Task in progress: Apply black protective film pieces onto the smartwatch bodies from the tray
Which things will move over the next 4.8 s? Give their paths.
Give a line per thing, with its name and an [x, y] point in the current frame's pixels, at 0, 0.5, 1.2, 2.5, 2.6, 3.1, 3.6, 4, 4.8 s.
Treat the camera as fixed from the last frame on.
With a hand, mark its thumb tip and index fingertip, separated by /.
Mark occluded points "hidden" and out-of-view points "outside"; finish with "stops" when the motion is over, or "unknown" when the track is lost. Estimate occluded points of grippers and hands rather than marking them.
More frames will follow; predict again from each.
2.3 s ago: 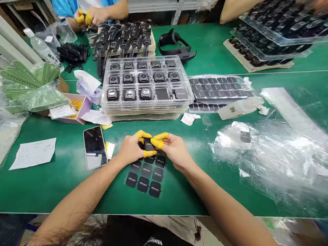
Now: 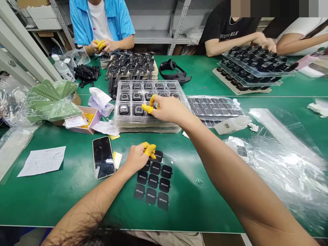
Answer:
black smartwatch body: [152, 108] [156, 151] [159, 148] [154, 153] [151, 150] [151, 148] [150, 153] [152, 148] [153, 149]
small white wipe: [186, 135] [186, 135] [186, 135] [186, 135] [186, 135] [188, 134] [176, 139] [166, 144] [172, 143]
left hand: [155, 146]/[154, 155] [162, 161]/[154, 138] [158, 155]/[151, 136] [155, 159]/[155, 147] [156, 156]/[153, 143] [157, 155]/[151, 141] [155, 160]/[156, 147] [157, 157]/[153, 143] [158, 156]/[153, 142]
right hand: [145, 109]/[149, 106] [153, 149]/[156, 149] [157, 152]/[155, 146] [162, 150]/[163, 152] [180, 143]/[179, 143] [187, 134]/[184, 132] unknown

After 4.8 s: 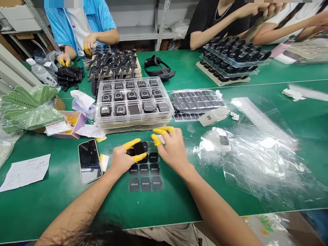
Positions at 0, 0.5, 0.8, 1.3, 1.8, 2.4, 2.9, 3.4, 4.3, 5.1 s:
black smartwatch body: [139, 148] [136, 147] [133, 141] [143, 152] [144, 153] [144, 153] [143, 151] [144, 113] hidden [135, 108]
black smartwatch body: [120, 109] [120, 109] [120, 109] [120, 109] [120, 109] [120, 109] [120, 109] [120, 109] [120, 109] [143, 149]
clear sheet of black film pieces: [145, 168] [149, 167] [154, 160] [154, 175] stops
left hand: [144, 154]/[140, 141] [144, 153]/[138, 139] [143, 148]/[134, 136] [145, 159]/[145, 143] [146, 160]/[146, 145] [146, 160]/[146, 145] [148, 158]/[148, 146] [140, 145]/[145, 146] [144, 147]/[147, 145] [150, 160]/[144, 139]
right hand: [154, 138]/[152, 136] [148, 142]/[147, 140] [155, 137]/[157, 138] [141, 152]/[146, 147] [141, 152]/[147, 148] [140, 151]/[148, 149] [140, 149]/[143, 143] [142, 111]/[144, 110] [130, 106]/[131, 103] [140, 150]/[146, 145]

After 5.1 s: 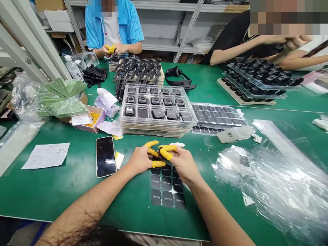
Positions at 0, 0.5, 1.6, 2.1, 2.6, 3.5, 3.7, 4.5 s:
black smartwatch body: [162, 153] [157, 157] [157, 154] [156, 153] [155, 154] [160, 163] stops
clear sheet of black film pieces: [167, 182] [167, 182] [167, 182] [167, 182] [167, 182] [168, 174] [171, 171] [163, 175]
small white wipe: [177, 145] [177, 145] [167, 149] [171, 145] [181, 144] [197, 141] stops
black protective film piece: hidden hidden hidden hidden hidden [161, 150] [167, 149] [162, 163]
left hand: [165, 166]/[159, 144] [164, 165]/[161, 151] [163, 164]/[159, 149] [163, 163]/[159, 149] [164, 163]/[159, 149] [164, 170]/[165, 161] [165, 173]/[167, 161] [163, 173]/[165, 158]
right hand: [160, 153]/[164, 149] [158, 154]/[157, 155] [169, 147]/[167, 149] [164, 147]/[164, 151] unknown

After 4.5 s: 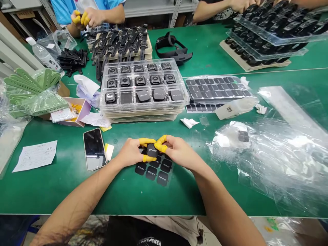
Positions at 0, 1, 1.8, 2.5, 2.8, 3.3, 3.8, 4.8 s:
left hand: [154, 159]/[157, 144] [155, 158]/[155, 143] [155, 154]/[153, 138] [156, 154]/[153, 139] [156, 153]/[153, 139] [156, 153]/[153, 138] [158, 154]/[155, 139] [149, 139]/[155, 145]
right hand: [158, 150]/[157, 148] [153, 147]/[155, 135] [150, 142]/[155, 142] [149, 141]/[155, 142] [149, 141]/[155, 142] [149, 141]/[155, 142] [148, 141]/[154, 135] [115, 100]/[118, 99]

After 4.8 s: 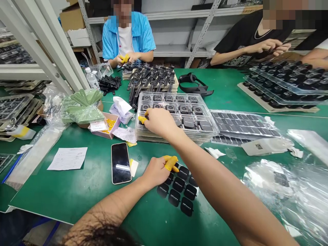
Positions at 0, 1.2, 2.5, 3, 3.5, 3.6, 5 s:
black smartwatch body: [145, 119] [174, 161] [171, 165] [172, 163] [172, 163] [171, 162] [174, 168]
small white wipe: [215, 152] [215, 152] [173, 163] [188, 152] [180, 153] [191, 149] [222, 155]
left hand: [175, 162]/[180, 168] [180, 172]/[172, 154] [179, 177]/[177, 163] [180, 174]/[174, 158] [178, 173]/[173, 159] [179, 172]/[173, 158] [179, 178]/[178, 161]
right hand: [147, 119]/[148, 118] [175, 161]/[173, 160] [178, 160]/[179, 164] [183, 158]/[183, 161] [188, 159]/[187, 161] [192, 157]/[191, 160] [178, 167]/[180, 164]

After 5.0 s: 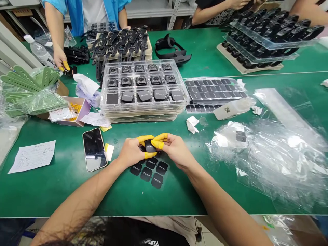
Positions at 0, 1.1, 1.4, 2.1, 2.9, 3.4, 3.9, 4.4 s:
black smartwatch body: [150, 146] [151, 146] [150, 146] [152, 130] [111, 99] stops
black smartwatch body: [112, 83] [112, 83] [112, 83] [112, 83] [112, 84] [151, 142] [147, 143] [145, 138]
small white wipe: [192, 124] [192, 124] [192, 124] [192, 124] [192, 124] [192, 124] [192, 124] [177, 127]
left hand: [154, 153]/[154, 138] [154, 154]/[154, 140] [155, 154]/[154, 139] [147, 137]/[152, 135] [152, 145]/[155, 137] [159, 154]/[153, 130] [154, 150]/[153, 136] [154, 147]/[148, 133]
right hand: [149, 144]/[154, 141] [149, 144]/[155, 141] [148, 143]/[155, 138] [150, 127]/[153, 121] [109, 87]/[113, 82] [153, 138]/[155, 133] [156, 141]/[155, 140] unknown

